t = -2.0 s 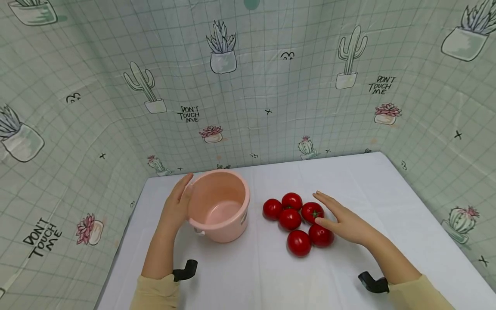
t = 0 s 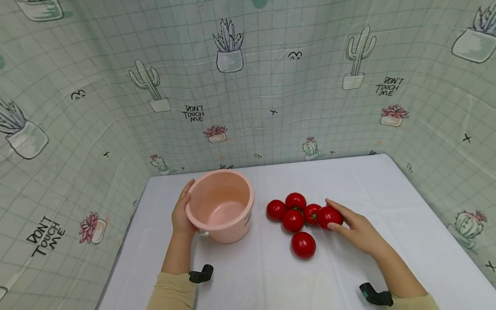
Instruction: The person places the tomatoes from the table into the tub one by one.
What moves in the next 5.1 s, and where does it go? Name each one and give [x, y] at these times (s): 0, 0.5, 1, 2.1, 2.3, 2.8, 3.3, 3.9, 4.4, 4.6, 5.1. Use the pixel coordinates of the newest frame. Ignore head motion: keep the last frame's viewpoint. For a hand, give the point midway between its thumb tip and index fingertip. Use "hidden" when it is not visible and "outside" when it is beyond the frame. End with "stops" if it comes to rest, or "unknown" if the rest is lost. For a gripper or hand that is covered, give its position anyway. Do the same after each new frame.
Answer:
red tomato: [329, 218] [312, 194] [277, 177] [221, 185] [216, 191] [216, 200] [222, 206] [218, 214] stops
right hand: [326, 211] [310, 189] [275, 172] [217, 182] [212, 188] [210, 202] [219, 208] [221, 208] [219, 200] [223, 192] [258, 183]

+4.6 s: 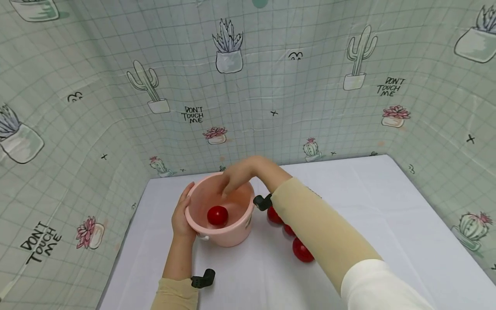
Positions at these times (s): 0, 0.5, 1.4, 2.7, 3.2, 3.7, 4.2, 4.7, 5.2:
red tomato with green stem: [318, 216] [318, 216] [318, 216] [317, 218] [317, 218] [318, 213] [315, 202] [309, 188] [296, 175]
right hand: [223, 195] [259, 185] [317, 203] [317, 214] [317, 213] [319, 209] [316, 197] [311, 183] [299, 171]

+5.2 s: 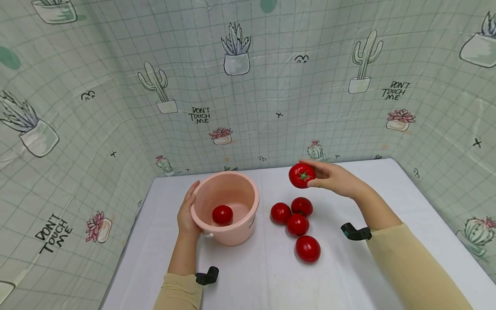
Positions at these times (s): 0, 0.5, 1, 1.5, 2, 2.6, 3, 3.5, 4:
red tomato with green stem: [301, 175] [287, 169] [264, 171] [238, 180] [224, 191] [222, 199] [232, 206] [232, 222] [232, 222]
right hand: [304, 172] [289, 166] [266, 167] [238, 178] [224, 189] [222, 199] [224, 201] [222, 197] [240, 188]

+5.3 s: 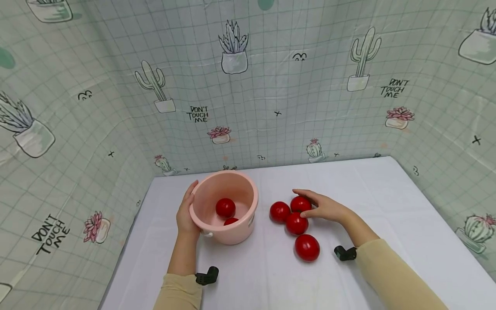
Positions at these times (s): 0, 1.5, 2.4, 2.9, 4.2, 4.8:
red tomato: [300, 204] [300, 198] [291, 179] [280, 172] [235, 170] [220, 191]
right hand: [298, 201] [300, 193] [292, 175] [280, 168] [234, 167] [216, 188]

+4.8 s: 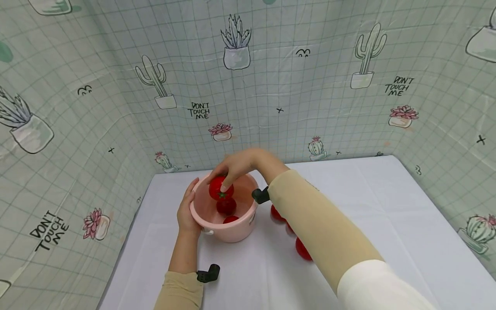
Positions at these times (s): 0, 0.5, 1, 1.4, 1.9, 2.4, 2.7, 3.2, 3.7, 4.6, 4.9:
red tomato: [221, 189] [219, 200] [222, 210] [225, 219] stops
red tomato: [302, 250] [302, 250] [302, 250] [302, 250] [302, 250] [302, 250] [302, 250] [302, 250] [302, 250] [313, 248] [315, 246]
right hand: [218, 186] [215, 199] [216, 201] [218, 197] [236, 186] [269, 182] [287, 187] [309, 216] [311, 235] [309, 241] [312, 240]

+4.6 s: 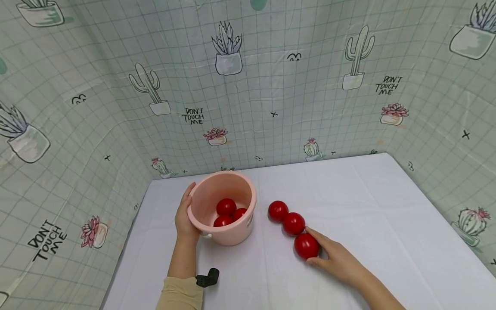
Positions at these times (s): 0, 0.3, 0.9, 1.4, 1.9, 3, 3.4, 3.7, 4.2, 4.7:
red tomato: [306, 246] [309, 244] [309, 231] [305, 216] [300, 195] [262, 161] [239, 170] [225, 178] [214, 192] [220, 201]
right hand: [306, 241] [309, 240] [309, 227] [306, 214] [301, 193] [265, 159] [242, 168] [228, 175] [216, 190] [218, 199]

